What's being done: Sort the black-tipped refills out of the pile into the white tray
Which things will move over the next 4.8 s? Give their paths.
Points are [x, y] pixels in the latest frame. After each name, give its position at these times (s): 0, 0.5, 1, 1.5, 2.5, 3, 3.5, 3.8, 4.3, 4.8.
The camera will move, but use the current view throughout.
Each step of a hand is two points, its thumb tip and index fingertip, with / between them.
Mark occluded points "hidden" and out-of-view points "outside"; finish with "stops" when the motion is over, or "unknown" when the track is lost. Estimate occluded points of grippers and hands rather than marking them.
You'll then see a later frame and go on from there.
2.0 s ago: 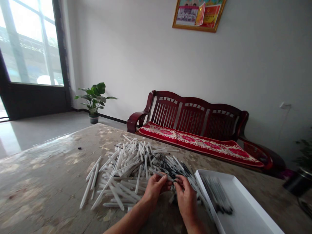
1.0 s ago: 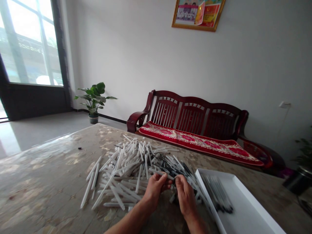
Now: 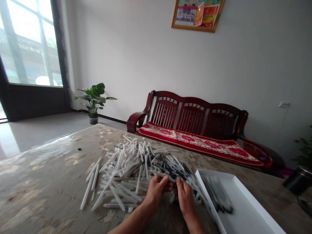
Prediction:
translucent white pen: [167, 177] [171, 177] [171, 182] [160, 171] [166, 176] [167, 177] [170, 177] [194, 176] [225, 184] hidden
left hand: [170, 176]/[168, 178] [174, 179]/[173, 181] [173, 179]/[173, 186] [165, 169]/[162, 172] [168, 173]/[165, 174] [170, 176]/[167, 177] [170, 177]/[169, 176] [174, 182]/[170, 179] [173, 180]/[169, 179] [168, 173]/[165, 173]
right hand: [177, 177]/[174, 187] [183, 176]/[183, 191] [182, 176]/[179, 181] [177, 186]/[177, 183] [175, 182]/[172, 180] [172, 183]/[171, 184] [175, 179]/[174, 176] [205, 173]/[202, 173] [220, 177]/[223, 183] [223, 182]/[221, 187]

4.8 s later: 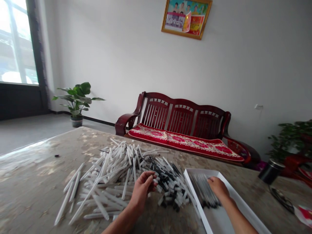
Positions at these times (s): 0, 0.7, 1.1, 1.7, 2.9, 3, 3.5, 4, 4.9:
translucent white pen: hidden hidden [161, 179] [144, 171] [148, 175] [144, 172] [144, 172] [145, 173] [148, 174]
left hand: [155, 175]/[153, 175] [153, 175]/[152, 174] [165, 185]/[164, 186] [150, 170]/[148, 173] [155, 172]/[152, 177] [153, 170]/[149, 175] [151, 171]/[148, 172] [152, 171]/[149, 172] [154, 173]/[150, 174]
right hand: [208, 179]/[207, 184] [186, 182]/[180, 179] [160, 171]/[159, 168] [175, 176]/[174, 177] [160, 180]/[162, 183] [161, 184]/[162, 186] [169, 201]/[162, 199] [163, 175]/[163, 173] [160, 176]/[161, 175]

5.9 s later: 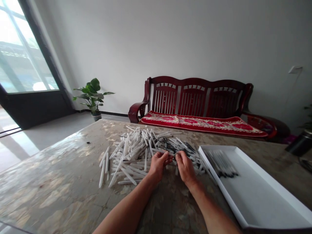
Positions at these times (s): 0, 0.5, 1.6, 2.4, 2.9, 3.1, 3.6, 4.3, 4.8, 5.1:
translucent white pen: [166, 153] [168, 153] [171, 154] [166, 154] [160, 149] [161, 150] [163, 150] [170, 154] [178, 156] [217, 157]
small black pen cap: hidden hidden hidden [180, 164] [180, 159] [178, 158] [176, 158] hidden hidden hidden
left hand: [170, 152]/[167, 154] [172, 153]/[169, 154] [174, 154]/[170, 155] [169, 150]/[168, 152] [164, 148]/[162, 149] [166, 149]/[164, 151] [168, 151]/[167, 152] [168, 152]/[168, 152] [172, 162]/[180, 158] [172, 161]/[178, 160]
right hand: [177, 153]/[175, 158] [178, 154]/[176, 161] [178, 152]/[178, 162] [174, 163]/[179, 167] [179, 161]/[177, 160] [179, 159]/[175, 156] [177, 160]/[173, 156] [174, 159]/[172, 156] [178, 148]/[177, 152] [211, 146]/[211, 150]

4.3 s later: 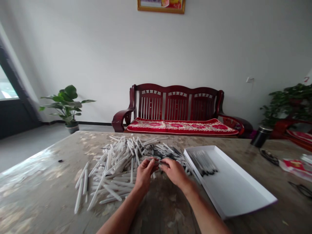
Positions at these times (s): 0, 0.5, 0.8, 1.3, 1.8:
translucent white pen: [157, 162] [164, 163] [200, 157] [212, 159] hidden
left hand: [155, 160]/[155, 159] [159, 169]/[166, 164] [159, 168]/[164, 166] [157, 167]/[163, 168] [155, 167]/[161, 167]
right hand: [161, 166]/[159, 163] [165, 154]/[163, 158] [194, 148]/[195, 152] [209, 154]/[209, 158] [205, 151]/[202, 150]

